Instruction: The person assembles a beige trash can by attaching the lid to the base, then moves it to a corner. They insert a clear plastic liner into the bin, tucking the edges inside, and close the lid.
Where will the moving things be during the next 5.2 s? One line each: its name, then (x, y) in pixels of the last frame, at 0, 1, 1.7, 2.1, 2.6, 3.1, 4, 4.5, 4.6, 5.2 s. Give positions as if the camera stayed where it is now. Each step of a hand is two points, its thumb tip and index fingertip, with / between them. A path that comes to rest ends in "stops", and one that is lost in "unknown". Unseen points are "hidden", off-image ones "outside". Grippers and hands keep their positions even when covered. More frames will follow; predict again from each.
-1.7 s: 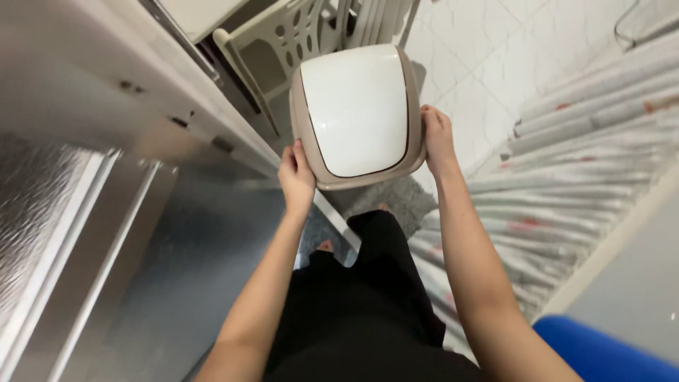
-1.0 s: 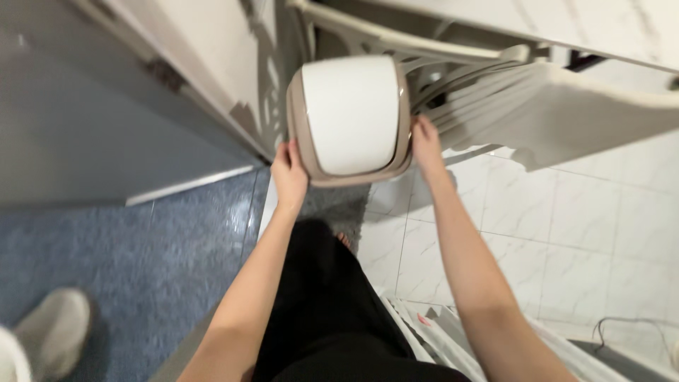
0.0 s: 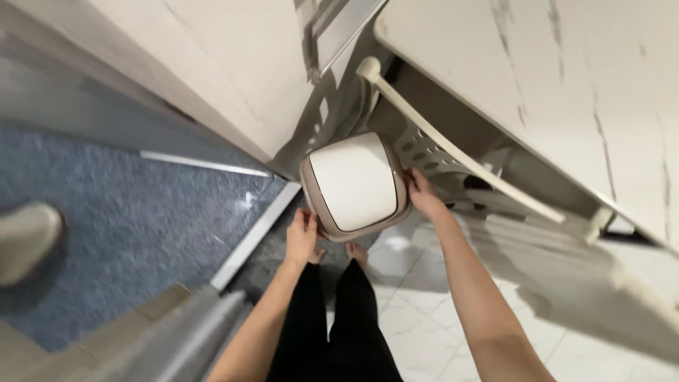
beige trash can base: (355, 196) (347, 182) (345, 169) (346, 167) (348, 167) (339, 164) stops
beige and white swing lid: (355, 185) (343, 175) (340, 164) stops
left hand: (315, 212)/(312, 215) (330, 205)/(324, 205) (332, 194)/(328, 195) (335, 193)/(329, 192) (339, 193)/(328, 185) (338, 209)/(324, 201) (340, 302)/(335, 294) outside/(367, 379) outside outside
right hand: (408, 175)/(403, 171) (373, 156)/(371, 152) (373, 152)/(368, 140) (377, 152)/(372, 139) (379, 153)/(377, 151) (373, 169)/(383, 162) (368, 218)/(362, 212) (340, 298)/(330, 294) (339, 319)/(329, 315) outside

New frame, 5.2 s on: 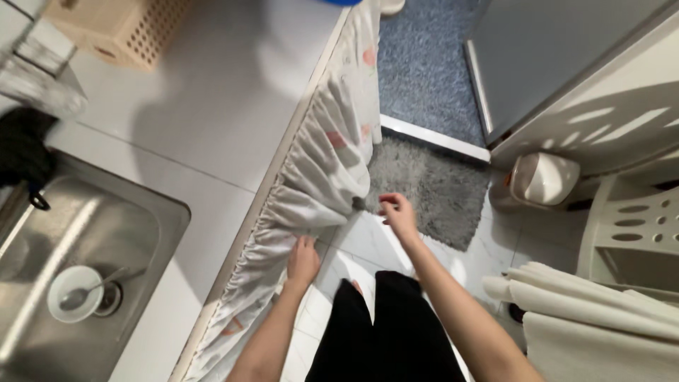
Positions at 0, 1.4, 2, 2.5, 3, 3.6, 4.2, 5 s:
clear plastic liner bag: hidden hidden (363, 250) (475, 245) (543, 224) (563, 133) (575, 133) (541, 153)
white floral curtain: (302, 191) (259, 251) (293, 205) (276, 128) stops
left hand: (313, 252)/(312, 240) (288, 297)/(285, 303) (309, 260)/(306, 250) (444, 263)/(429, 225) (531, 201)/(509, 209) (541, 128)/(553, 117) (577, 129)/(577, 117) (575, 106)/(569, 56)
right hand: (385, 203)/(382, 199) (282, 276)/(275, 269) (377, 260)/(375, 261) (501, 255)/(507, 256) (587, 226)/(589, 228) (574, 145)/(605, 141) (631, 138)/(597, 153) (602, 182)/(583, 183)

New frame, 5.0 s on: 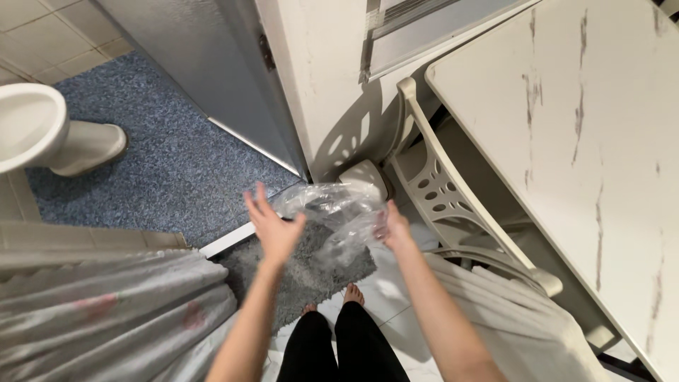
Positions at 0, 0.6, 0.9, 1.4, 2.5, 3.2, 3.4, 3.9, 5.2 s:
clear plastic liner bag: (334, 218) (339, 228) (337, 222) (322, 210) (335, 210) (328, 220) (336, 218) (340, 217) (336, 207)
left hand: (306, 213)/(257, 184) (331, 202)/(325, 212) (322, 191)/(319, 196) (309, 200)/(314, 201) (322, 201)/(326, 201) (321, 207)/(323, 209) (331, 205)/(332, 208) (345, 203)/(342, 206) (348, 203)/(343, 202)
right hand: (391, 201)/(381, 213) (371, 194)/(367, 197) (352, 209)/(353, 203) (375, 208)/(377, 212) (374, 211)/(376, 218) (391, 200)/(398, 199) (390, 201)/(393, 201) (395, 196)/(397, 190) (386, 199)/(390, 199)

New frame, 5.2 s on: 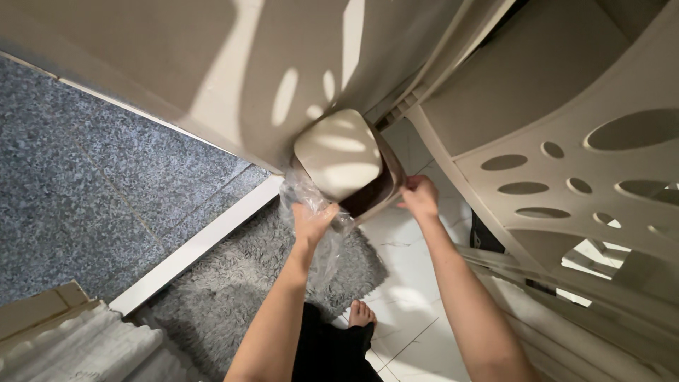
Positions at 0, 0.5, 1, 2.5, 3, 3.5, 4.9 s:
beige trash can base: (350, 178) (350, 176) (349, 179) (364, 184) stops
beige and white swing lid: (345, 164) (346, 162) (345, 169) (304, 256) (305, 271) (322, 258) (322, 258)
clear plastic liner bag: (316, 218) (317, 208) (318, 215) (175, 248) (232, 243) (291, 253) (330, 325)
left hand: (336, 207)/(327, 204) (345, 212)/(326, 206) (347, 219)/(314, 219) (174, 248)/(178, 245) (264, 241)/(245, 226) (319, 235)/(316, 228) (310, 291)/(291, 299)
right hand: (400, 184)/(406, 181) (390, 187)/(405, 181) (385, 190)/(413, 177) (357, 258)/(372, 234) (335, 271)/(351, 248) (330, 292)/(323, 282) (392, 258)/(395, 278)

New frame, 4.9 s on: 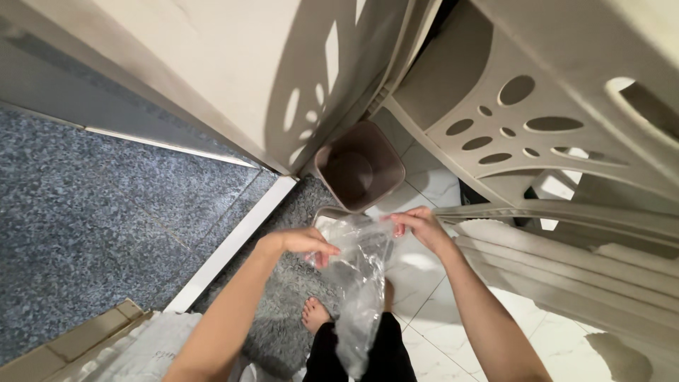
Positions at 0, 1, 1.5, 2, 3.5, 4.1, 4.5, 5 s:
clear plastic liner bag: (356, 276) (362, 198) (367, 198) (368, 195) (357, 186) (364, 182) (363, 164) (362, 165)
left hand: (337, 252)/(323, 263) (327, 161)/(323, 159) (325, 165)/(323, 165) (325, 162)/(321, 164) (310, 157)/(309, 163) (316, 154)/(318, 156) (317, 158)/(320, 161) (333, 190)/(342, 198)
right hand: (394, 217)/(399, 233) (405, 172)/(407, 170) (411, 168)/(413, 167) (407, 160)/(407, 158) (357, 131)/(359, 131) (372, 136)/(370, 136) (340, 185)/(335, 176) (342, 185)/(341, 184)

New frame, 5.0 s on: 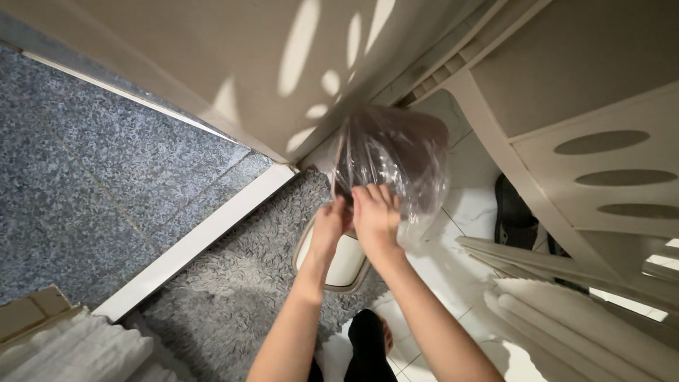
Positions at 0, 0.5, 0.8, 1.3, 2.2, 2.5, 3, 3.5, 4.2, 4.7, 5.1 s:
beige trash can base: (390, 161) (397, 163) (396, 163) (396, 163) (401, 180) (392, 171) (400, 169) (405, 180) (382, 168) (381, 174) (389, 179)
clear plastic liner bag: (390, 170) (395, 172) (390, 175) (396, 191) (397, 204) (392, 195) (396, 197) (398, 205) (379, 190) (379, 196) (387, 202)
left hand: (341, 197)/(352, 208) (344, 197)/(348, 202) (341, 200)/(335, 205) (338, 199)/(335, 204) (343, 210)/(343, 218) (348, 209)/(344, 216) (348, 201)/(349, 210) (344, 199)/(345, 210) (332, 198)/(324, 195) (330, 204)/(325, 201) (341, 209)/(331, 210)
right hand: (357, 195)/(357, 193) (360, 218)/(358, 212) (464, 198)/(467, 191) (452, 198)/(446, 202) (434, 218)/(431, 216) (435, 210)/(437, 209) (440, 199)/(427, 196) (433, 217)/(430, 213) (414, 213)/(415, 210) (418, 219)/(419, 207) (424, 223)/(413, 225)

